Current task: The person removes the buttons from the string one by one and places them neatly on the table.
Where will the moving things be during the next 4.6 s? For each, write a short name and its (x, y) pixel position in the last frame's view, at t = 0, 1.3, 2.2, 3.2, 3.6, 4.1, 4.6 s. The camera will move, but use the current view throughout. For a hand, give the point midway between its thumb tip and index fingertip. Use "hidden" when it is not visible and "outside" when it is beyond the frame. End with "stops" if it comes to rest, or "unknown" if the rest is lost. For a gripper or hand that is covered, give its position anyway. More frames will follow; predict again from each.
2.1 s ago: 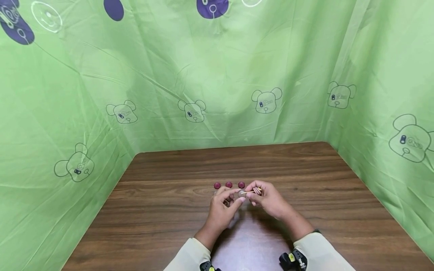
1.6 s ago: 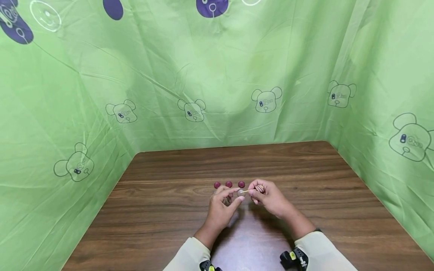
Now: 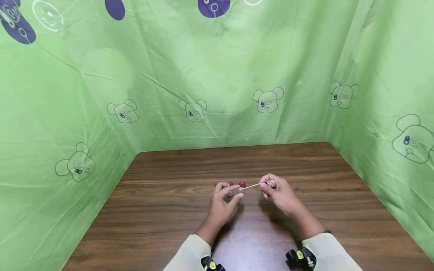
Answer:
yellow string: (253, 186) (258, 181) (266, 178) (263, 182) stops
right hand: (260, 187) (269, 179) (271, 178) (266, 184) (266, 182) (267, 177) (266, 176)

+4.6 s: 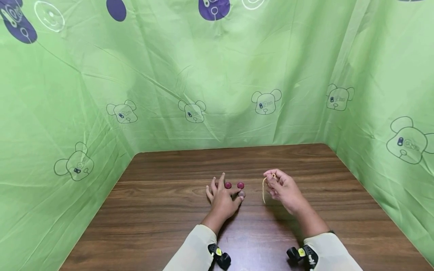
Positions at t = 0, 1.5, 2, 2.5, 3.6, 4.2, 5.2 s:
yellow string: (263, 184) (258, 186) (255, 189) (253, 192) stops
pink button: hidden hidden (258, 183) (255, 186) (247, 194) (246, 196) (244, 197)
right hand: (265, 176) (260, 184) (257, 186) (252, 189) (248, 198) stops

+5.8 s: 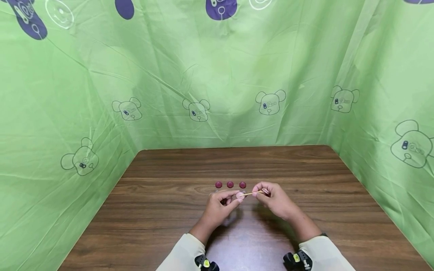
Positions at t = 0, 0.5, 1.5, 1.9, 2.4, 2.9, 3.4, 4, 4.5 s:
yellow string: (250, 193) (247, 194) (243, 193) (250, 196) (250, 196) (255, 200) stops
pink button: (240, 196) (233, 195) (222, 194) (216, 195) (217, 200) stops
left hand: (241, 199) (233, 198) (222, 197) (215, 198) (216, 203) stops
right hand: (253, 197) (254, 196) (255, 196) (255, 195) (254, 195) (254, 188) (257, 190) (255, 192) (253, 193)

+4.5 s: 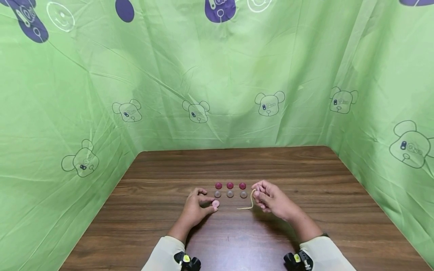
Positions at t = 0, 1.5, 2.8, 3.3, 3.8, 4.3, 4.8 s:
pink button: hidden (255, 196) (250, 194) (250, 194) (249, 195) (247, 195) (243, 196)
left hand: (215, 206) (215, 194) (247, 196) (249, 197) (249, 199) (248, 199) (244, 199)

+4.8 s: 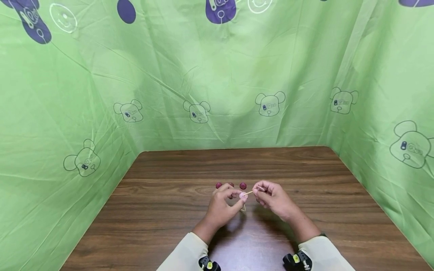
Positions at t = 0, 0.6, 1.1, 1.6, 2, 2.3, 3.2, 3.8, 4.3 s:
yellow string: (250, 193) (248, 192) (248, 190) (250, 189) (251, 188) (253, 188) (253, 186) (268, 187) (270, 189)
pink button: (243, 196) (236, 197) (235, 197) (234, 198) (234, 199) (233, 199) stops
pink button: hidden (258, 188) (261, 185) (265, 182) (267, 181) (270, 179) (273, 177) stops
left hand: (244, 199) (236, 201) (234, 200) (234, 201) (233, 201) stops
right hand: (253, 194) (255, 193) (258, 189) (262, 185) (264, 183) (267, 182) (270, 179) stops

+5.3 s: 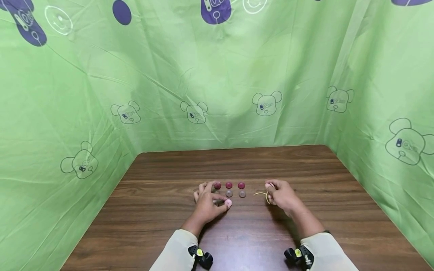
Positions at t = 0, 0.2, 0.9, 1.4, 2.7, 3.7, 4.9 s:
yellow string: (265, 194) (266, 197) (266, 197) (265, 197) (259, 199) (256, 196) (256, 194)
pink button: (269, 185) (267, 184) (268, 183) (264, 187) (259, 187) (255, 190) (250, 196)
left hand: (228, 204) (229, 204) (229, 204) (228, 204) (230, 199) (247, 195) (251, 197)
right hand: (265, 187) (263, 186) (266, 184) (262, 187) (258, 190) (253, 193) (251, 200)

